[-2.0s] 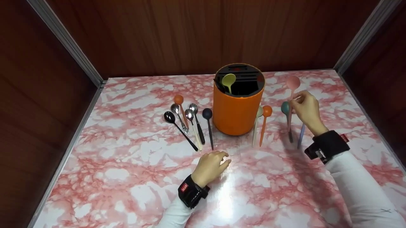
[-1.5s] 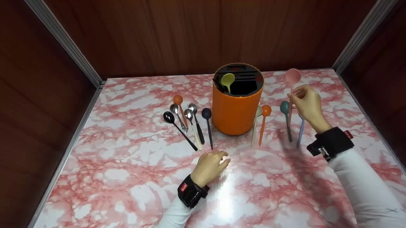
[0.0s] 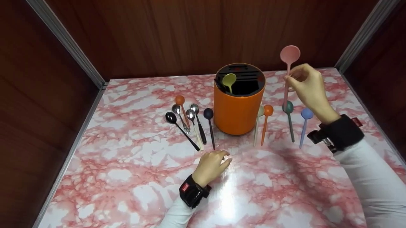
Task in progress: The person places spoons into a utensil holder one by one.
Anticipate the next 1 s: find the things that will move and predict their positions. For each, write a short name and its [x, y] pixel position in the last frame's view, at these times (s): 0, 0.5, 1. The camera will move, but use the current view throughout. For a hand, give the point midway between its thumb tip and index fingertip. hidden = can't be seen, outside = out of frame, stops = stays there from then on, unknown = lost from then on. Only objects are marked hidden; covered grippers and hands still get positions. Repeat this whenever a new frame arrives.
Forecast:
pink plastic spoon: [287, 74] [281, 68] [269, 56]
right hand: [290, 74] [284, 66] [271, 55]

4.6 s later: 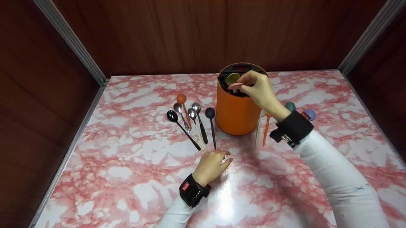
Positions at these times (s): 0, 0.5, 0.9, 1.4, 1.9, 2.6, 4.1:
right hand: [241, 82] [247, 86] [250, 88] [258, 91] [270, 102] [272, 121] [261, 138]

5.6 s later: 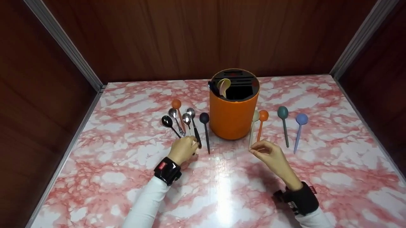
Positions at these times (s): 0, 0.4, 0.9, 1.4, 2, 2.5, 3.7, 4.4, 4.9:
long glossy black spoon: [176, 132] [176, 132] [176, 132] [176, 132] [176, 135] [175, 135] [176, 130] [182, 121] [188, 114]
left hand: [201, 140] [186, 130] [180, 128] [177, 127] [174, 127] [176, 127] [178, 123] [182, 112] [189, 106]

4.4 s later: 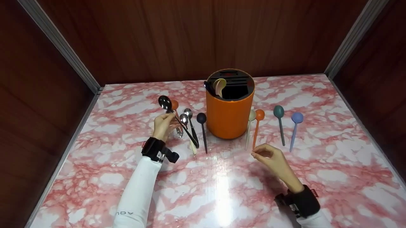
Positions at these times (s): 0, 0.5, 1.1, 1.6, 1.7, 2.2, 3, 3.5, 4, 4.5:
long glossy black spoon: [179, 120] [184, 113] [194, 112] [209, 115] [212, 117] [222, 119] [230, 121] [231, 122] [233, 118] [241, 107]
left hand: [179, 112] [186, 106] [196, 104] [211, 108] [214, 109] [225, 111] [232, 114] [236, 114] [229, 114] [216, 123]
right hand: [256, 151] [256, 150] [254, 148] [248, 144] [247, 143] [238, 140] [235, 138] [235, 135] [237, 133] [244, 122]

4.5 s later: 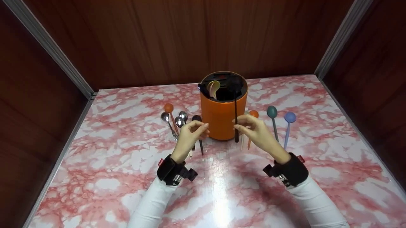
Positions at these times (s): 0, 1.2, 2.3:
long glossy black spoon: [235, 108] [248, 50] [235, 63]
left hand: [211, 124] [210, 133] [211, 136]
right hand: [238, 123] [246, 71] [236, 78]

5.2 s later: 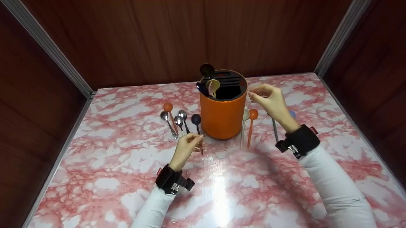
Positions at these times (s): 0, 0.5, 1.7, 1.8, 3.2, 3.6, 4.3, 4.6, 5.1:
teal plastic spoon: [275, 125] [275, 125] [275, 125] [275, 125] [275, 125] [273, 122] [273, 122] [274, 119] [276, 114]
right hand: [252, 91] [260, 98] [274, 111] [275, 112] [276, 121] [275, 122] [276, 122] [278, 118] [280, 112]

